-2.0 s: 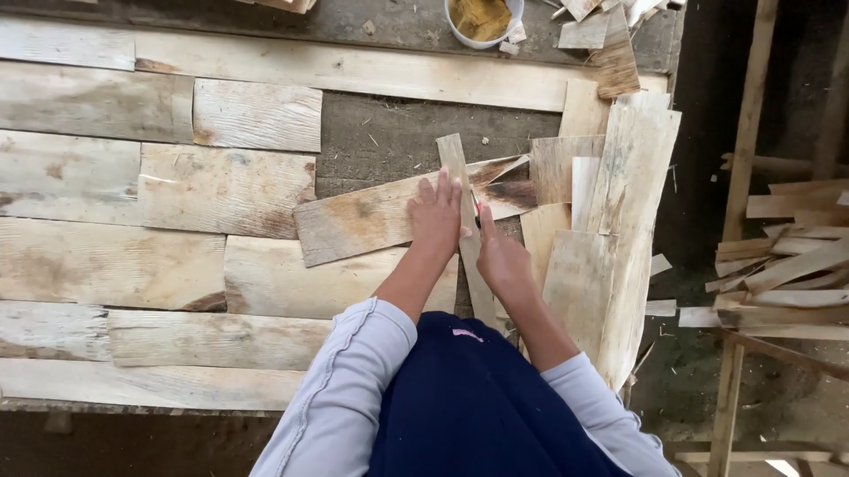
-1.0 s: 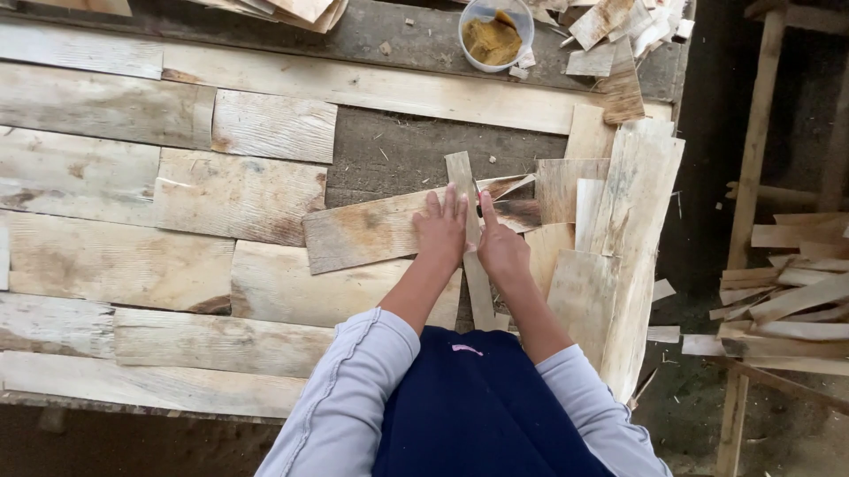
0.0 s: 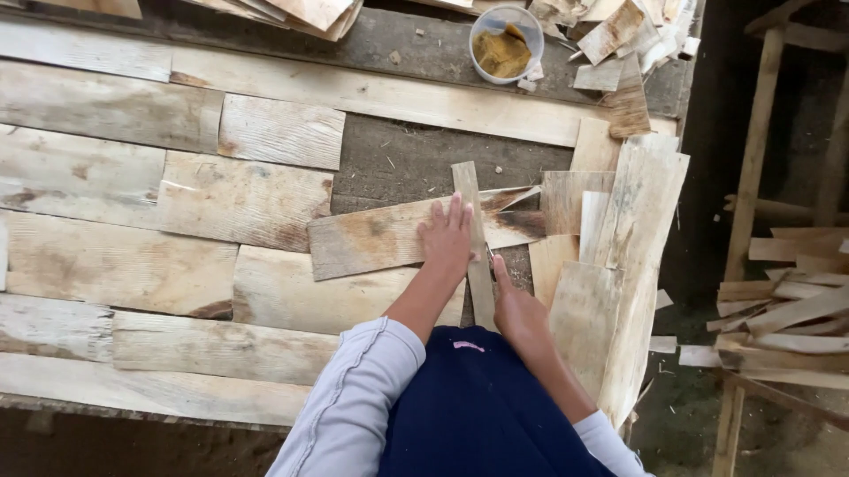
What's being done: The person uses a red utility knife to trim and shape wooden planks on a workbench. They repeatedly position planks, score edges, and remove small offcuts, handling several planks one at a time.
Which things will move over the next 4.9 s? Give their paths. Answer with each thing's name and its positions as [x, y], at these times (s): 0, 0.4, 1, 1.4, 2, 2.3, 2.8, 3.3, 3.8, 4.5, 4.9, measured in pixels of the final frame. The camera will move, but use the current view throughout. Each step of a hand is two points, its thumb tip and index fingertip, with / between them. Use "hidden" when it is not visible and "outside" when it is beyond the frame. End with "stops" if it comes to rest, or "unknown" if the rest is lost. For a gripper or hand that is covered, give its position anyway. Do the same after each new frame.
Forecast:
red utility knife: [492, 264] [502, 255] [485, 218] [489, 252] [508, 258] [488, 242] [484, 218] [489, 236] [482, 214] [499, 275] [517, 320]
left hand: [475, 256]/[467, 209] [474, 255]/[468, 209] [474, 258]/[467, 211] [474, 258]/[466, 212] [474, 258]/[467, 209] [474, 258]/[468, 210] [472, 258]/[467, 210] [474, 257]/[467, 211] [470, 256]/[466, 210] [462, 249]/[461, 206] [448, 224]/[449, 188]
right hand: [504, 300]/[500, 259] [507, 283]/[509, 243] [489, 250]/[492, 212] [501, 292]/[496, 248] [507, 284]/[514, 248] [489, 265]/[487, 232] [491, 236]/[489, 202] [498, 262]/[496, 230] [488, 235]/[487, 199] [498, 298]/[507, 273] [480, 287]/[499, 258]

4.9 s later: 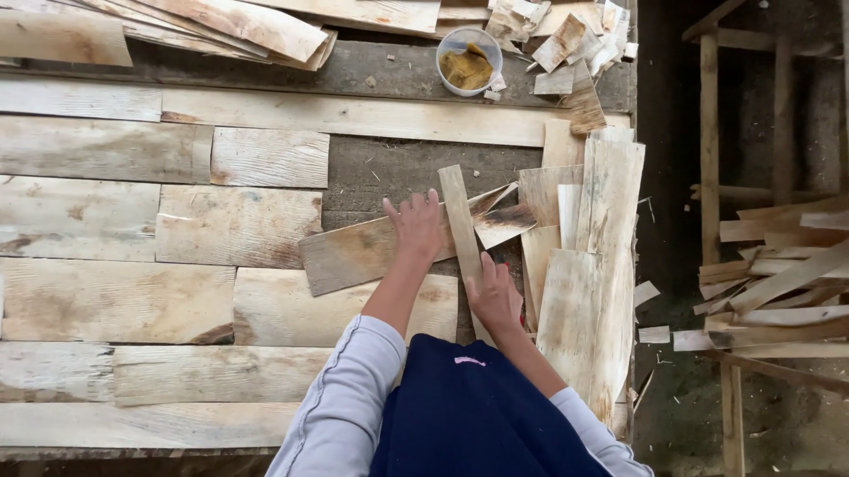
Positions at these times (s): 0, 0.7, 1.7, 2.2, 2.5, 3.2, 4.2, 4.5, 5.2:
narrow wooden straightedge: [467, 254] [484, 285] stops
veneer plank with orange stain: [378, 250] [423, 212] [393, 177] [394, 178] [409, 167] [419, 179] [412, 165] stops
dark split veneer offcut: [501, 217] [501, 217] [508, 207] [530, 192] [539, 146] [559, 43] stops
left hand: [433, 228]/[431, 194] [480, 244]/[495, 243] [418, 213]/[415, 215] [410, 212]/[408, 215] [420, 206]/[418, 208] [426, 220]/[407, 203] [412, 197]/[394, 172] stops
right hand: [470, 283]/[484, 254] [546, 249]/[506, 247] [499, 233]/[511, 220] [546, 208]/[547, 204] [530, 180]/[540, 165] [486, 196]/[499, 169] [480, 175]/[494, 150] [480, 177]/[494, 155] [463, 230]/[480, 213]

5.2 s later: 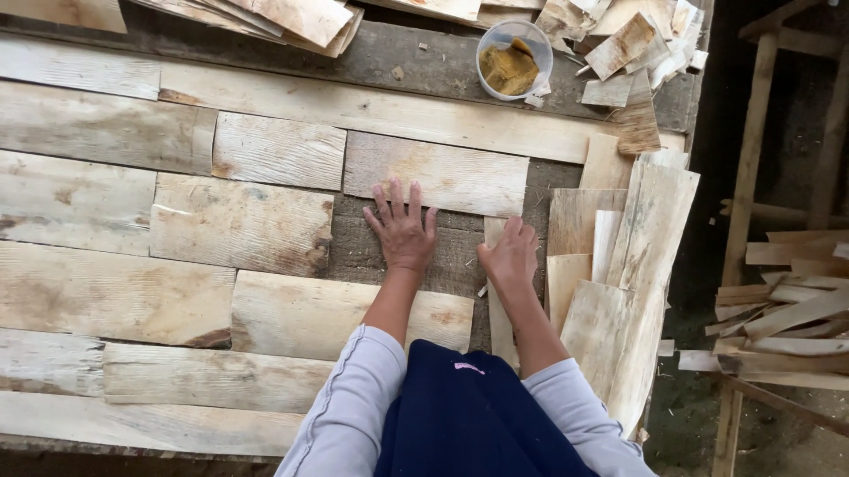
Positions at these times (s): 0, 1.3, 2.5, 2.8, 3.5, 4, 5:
narrow wooden straightedge: [501, 294] [510, 299] [510, 299] [512, 309] [502, 318] stops
veneer plank with orange stain: [435, 175] [431, 172] [433, 174] [455, 218] stops
grey-beige veneer plank: [593, 334] [593, 334] [593, 334] [593, 334] [569, 356] [535, 339] [546, 332]
bunch of long pale veneer planks: [646, 281] [646, 281] [646, 281] [646, 281] [646, 281] [626, 302] [696, 308]
left hand: [435, 208]/[415, 184] [434, 208]/[413, 184] [436, 209]/[415, 183] [456, 246]/[455, 219] [552, 358]/[543, 327] [521, 335]/[521, 325] [533, 327]/[535, 318]
right hand: [485, 250]/[506, 234] [504, 215]/[522, 191] [511, 220]/[526, 197] [512, 273]/[516, 257] [576, 360]/[616, 347] [594, 368]/[623, 356] [656, 402]/[673, 371]

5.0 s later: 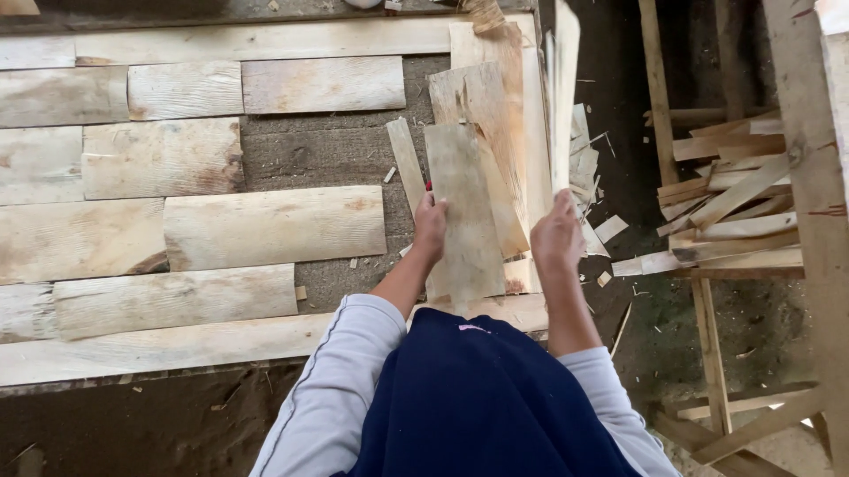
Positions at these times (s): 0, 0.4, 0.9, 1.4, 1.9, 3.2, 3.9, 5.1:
bunch of long pale veneer planks: [562, 133] [509, 135] [318, 160] [148, 225] [139, 161] stops
wide grey-grained veneer plank: [472, 106] [472, 106] [472, 106] [472, 106] [472, 106] [446, 137] [433, 143] [155, 238]
short veneer plank with white patch: [504, 205] [504, 205] [504, 205] [504, 205] [504, 205] [489, 182] [483, 161] [178, 190]
long orange-tinted veneer plank: [507, 113] [507, 113] [507, 113] [507, 113] [507, 113] [507, 113] [503, 273] [192, 282]
left hand: [445, 202]/[447, 196] [439, 185]/[451, 178] [296, 213]/[246, 193] [200, 254]/[191, 236] [260, 233]/[258, 215] [461, 220]/[449, 203] [433, 186]/[432, 185] [109, 266]/[108, 263]
right hand: [550, 222]/[561, 195] [521, 192]/[527, 178] [320, 219]/[333, 188] [179, 241]/[190, 217] [296, 225]/[299, 220] [487, 212]/[513, 212] [475, 198]/[506, 188] [193, 207]/[209, 197]

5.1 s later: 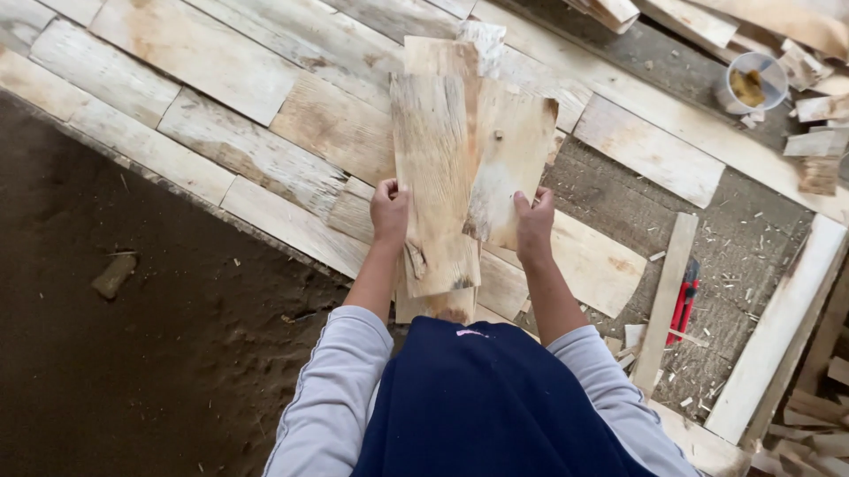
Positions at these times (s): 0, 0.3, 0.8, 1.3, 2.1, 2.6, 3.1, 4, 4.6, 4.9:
red utility knife: [685, 305] [685, 305] [685, 305] [685, 305] [685, 305] [717, 299] hidden hidden hidden hidden
narrow wooden straightedge: [666, 302] [666, 302] [666, 302] [666, 293] [757, 317] [769, 319] stops
wide grey-grained veneer plank: [432, 183] [368, 136] [430, 124] [611, 241] [669, 247] [645, 266] [683, 261] [653, 262] [643, 253] [647, 253]
short veneer plank with white patch: [511, 168] [506, 163] [481, 173] [458, 183] stops
long orange-tinted veneer plank: [451, 238] [426, 181] stops
handful of small wood scraps: [626, 344] [626, 344] [626, 344] [626, 344] [626, 344] [626, 344] [626, 344] [659, 344] [703, 359] [684, 354]
left hand: [407, 189]/[402, 184] [344, 165]/[336, 158] [386, 143]/[372, 123] [560, 225]/[559, 211] [614, 236]/[621, 247] [621, 246]/[624, 255] [645, 249]/[651, 259] [616, 243]/[628, 256] [611, 239]/[622, 245] [611, 238]/[621, 244]
right hand: [521, 190]/[530, 188] [513, 188]/[523, 182] [495, 210]/[510, 194] [649, 316]/[665, 319] [729, 325]/[744, 319] [697, 298]/[703, 295] [663, 277]/[661, 275] [607, 350]/[603, 342] [625, 361]/[658, 334] [624, 356]/[630, 343]

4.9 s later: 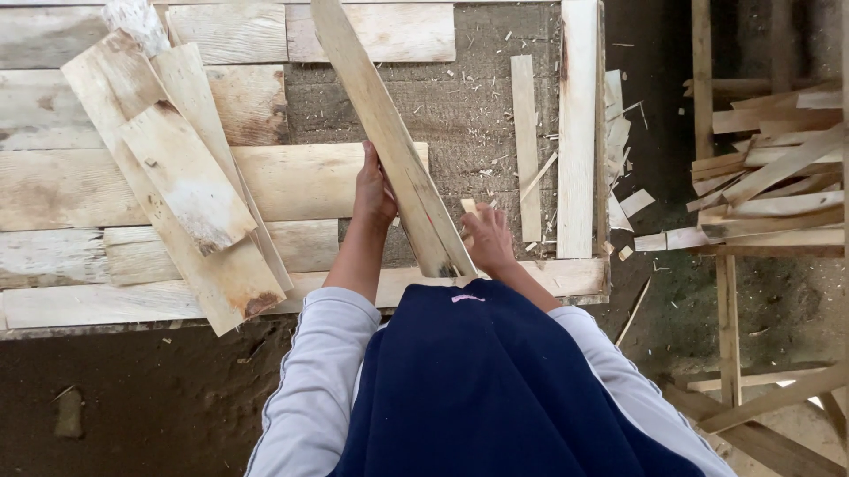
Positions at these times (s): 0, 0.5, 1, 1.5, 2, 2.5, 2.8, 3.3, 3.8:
wide grey-grained veneer plank: [391, 143] [399, 135] [406, 130] [409, 129] [420, 122] [418, 121] [419, 118] [424, 105] [470, 92]
handful of small wood scraps: [471, 216] [514, 234] [514, 234] [514, 234] hidden hidden hidden [500, 243] [552, 71]
thin wood sliver: [539, 176] [548, 167] [552, 165] [557, 163] [555, 168] [547, 183] stops
left hand: [366, 145]/[387, 143] [369, 141]/[391, 142] [370, 139]/[392, 140] [371, 139]/[392, 142] [379, 134]/[400, 137] [379, 134]/[399, 133] [380, 132]/[400, 132] [386, 120]/[406, 120] [448, 74]/[475, 85]
right hand: [467, 238]/[465, 224] [533, 197]/[534, 192] [531, 190]/[534, 183] [552, 186]/[545, 180] [547, 194]/[543, 187] [484, 224]/[478, 199] [483, 224]/[484, 202] [479, 203]/[479, 196] [526, 89]/[524, 77]

